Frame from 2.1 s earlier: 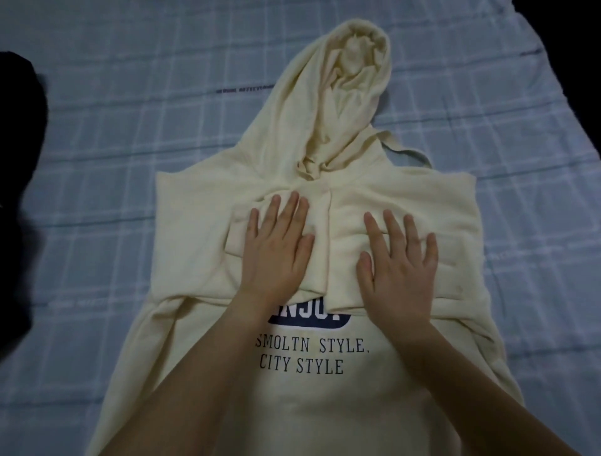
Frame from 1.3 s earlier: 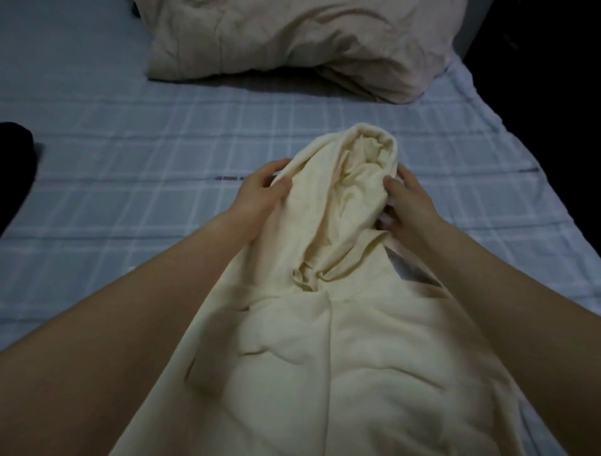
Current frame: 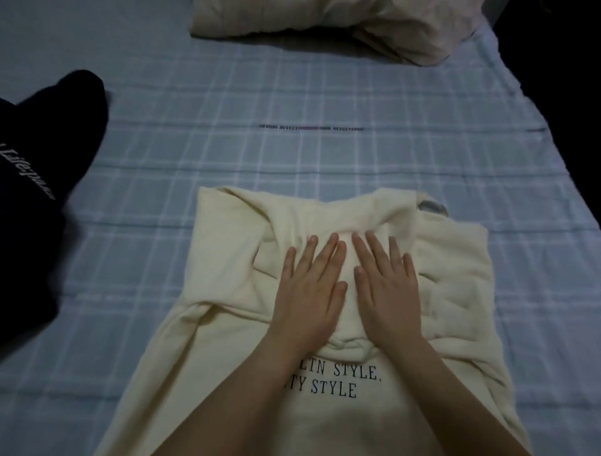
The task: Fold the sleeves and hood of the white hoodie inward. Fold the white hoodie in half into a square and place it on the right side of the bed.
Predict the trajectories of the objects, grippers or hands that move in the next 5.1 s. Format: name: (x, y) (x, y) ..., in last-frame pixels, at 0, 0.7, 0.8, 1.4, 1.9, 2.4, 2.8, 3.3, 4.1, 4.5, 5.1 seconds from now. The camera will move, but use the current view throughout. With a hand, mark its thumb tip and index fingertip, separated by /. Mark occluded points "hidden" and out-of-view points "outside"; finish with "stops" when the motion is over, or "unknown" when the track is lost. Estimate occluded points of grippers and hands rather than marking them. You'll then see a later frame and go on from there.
white hoodie: (333, 324) (327, 363) (327, 364) (325, 367) (319, 398) outside (327, 384) (353, 291) (333, 285) (336, 269) (341, 271)
left hand: (337, 280)/(337, 245) (328, 297)/(329, 261) (331, 297)/(332, 261) outside/(294, 445) outside outside (139, 387)/(104, 329) (253, 224)/(247, 199) (277, 246)/(283, 240) (254, 168)/(244, 163) (331, 234)/(335, 207)
right hand: (362, 268)/(356, 236) (353, 289)/(355, 253) (357, 292)/(359, 256) outside outside outside (548, 448)/outside (470, 243)/(485, 228) (389, 253)/(380, 235) (428, 194)/(432, 195) (405, 212)/(417, 187)

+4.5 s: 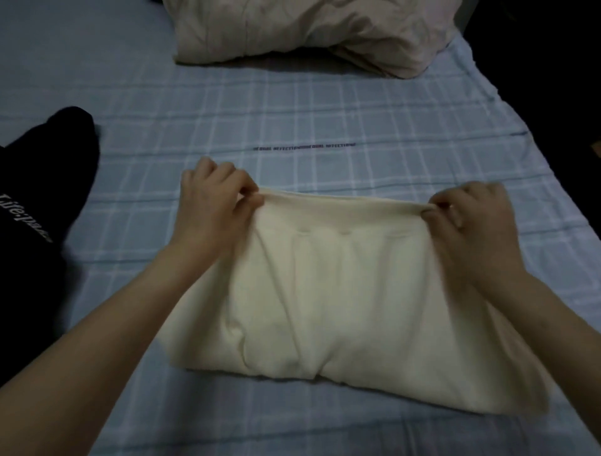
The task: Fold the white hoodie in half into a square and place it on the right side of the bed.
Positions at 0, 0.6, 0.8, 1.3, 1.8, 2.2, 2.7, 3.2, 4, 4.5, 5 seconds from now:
white hoodie: (347, 291) (351, 290) (342, 287) (341, 289) (343, 292) (332, 291) (435, 296) (465, 290) (509, 302) (454, 300) (472, 308)
left hand: (258, 198)/(247, 194) (340, 258)/(339, 229) (334, 262)/(336, 231) (302, 265)/(307, 232) (215, 289)/(194, 260) (219, 302)/(209, 242) (451, 306)/(453, 203) (548, 336)/(520, 266) (490, 300)/(472, 243) (436, 317)/(399, 269) (460, 318)/(410, 255)
right hand: (429, 211)/(432, 210) (408, 227)/(416, 203) (357, 260)/(359, 225) (361, 263)/(364, 233) (362, 265)/(367, 234) (362, 265)/(368, 236) (464, 294)/(453, 257) (539, 309)/(533, 278) (535, 266)/(526, 218) (462, 265)/(452, 235) (495, 341)/(511, 297)

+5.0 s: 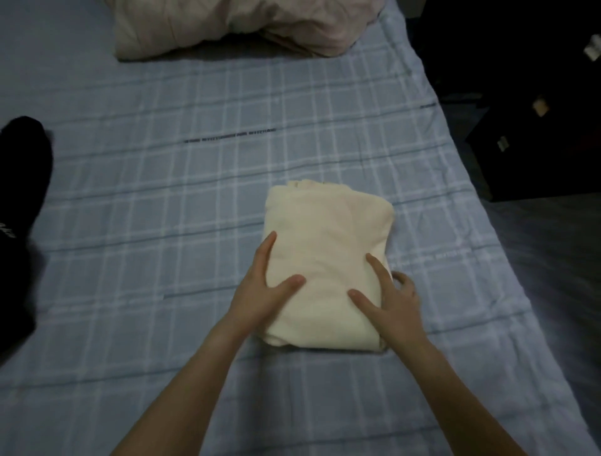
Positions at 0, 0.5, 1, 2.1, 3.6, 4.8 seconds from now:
white hoodie: (326, 266) (316, 419) hidden hidden (471, 126) (439, 164)
left hand: (304, 274)/(274, 228) (289, 441)/(260, 344) unknown
right hand: (349, 291)/(367, 256) (340, 453)/(370, 391) unknown

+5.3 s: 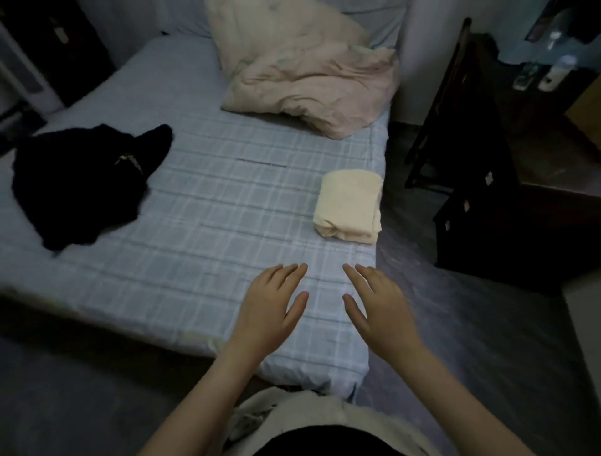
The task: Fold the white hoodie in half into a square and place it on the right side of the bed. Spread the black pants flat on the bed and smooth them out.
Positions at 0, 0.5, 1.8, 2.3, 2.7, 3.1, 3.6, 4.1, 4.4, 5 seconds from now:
black pants: (66, 183) (66, 183) (66, 183) (66, 183) (66, 183) (66, 183) (72, 176) (54, 184) (54, 180) (65, 192)
left hand: (305, 291)/(303, 268) (242, 408)/(231, 375) outside outside outside (2, 134)/(10, 125) (43, 149)/(46, 140) (1, 174)/(9, 165) (6, 168)/(10, 161) (57, 154)/(64, 150)
right hand: (346, 294)/(347, 268) (305, 363)/(299, 330) outside outside outside (26, 139)/(34, 126) (66, 158)/(73, 145) (39, 178)/(37, 168) (48, 170)/(55, 158) (73, 167)/(108, 155)

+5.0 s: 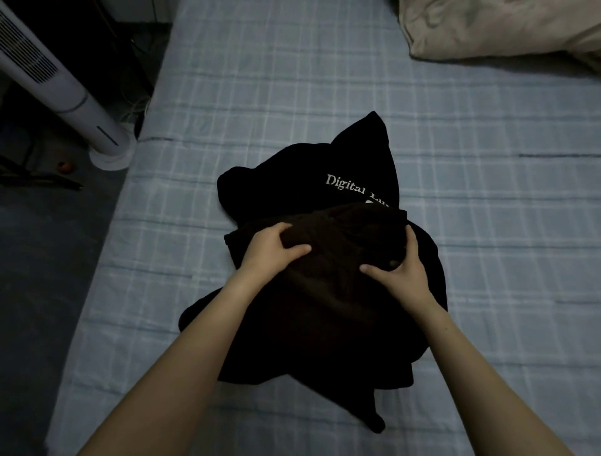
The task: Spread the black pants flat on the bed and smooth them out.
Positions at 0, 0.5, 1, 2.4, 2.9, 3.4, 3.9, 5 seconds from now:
black pants: (315, 301) (315, 304) (347, 381) outside outside outside outside outside
left hand: (311, 246)/(293, 224) (300, 251)/(301, 249) (333, 347)/(343, 335) unknown
right hand: (361, 267)/(404, 224) (372, 271)/(398, 232) outside unknown

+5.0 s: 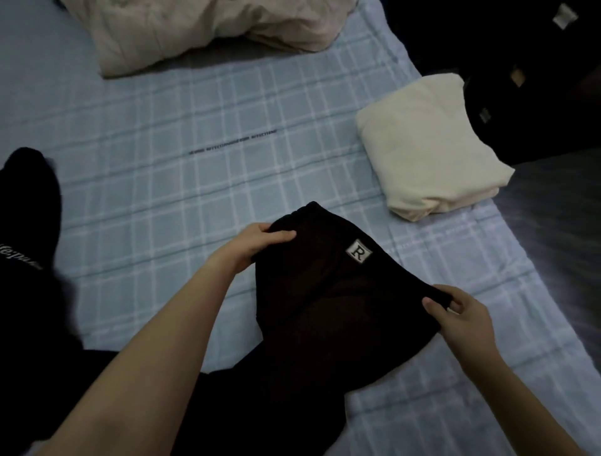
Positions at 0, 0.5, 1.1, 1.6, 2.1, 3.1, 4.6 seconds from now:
black pants: (315, 343) (268, 252) (257, 228) (271, 254) (262, 283) (294, 347) (340, 326)
left hand: (298, 237)/(295, 234) (175, 166)/(169, 161) (242, 203)/(237, 186) (247, 215)/(246, 195) (232, 259)/(239, 244) (346, 414)/(338, 376) outside/(412, 419)
right hand: (424, 300)/(425, 292) (334, 122)/(332, 113) (260, 203)/(269, 179) (284, 219)/(286, 191) (285, 233)/(293, 208) (388, 378)/(388, 352) (500, 442)/(503, 389)

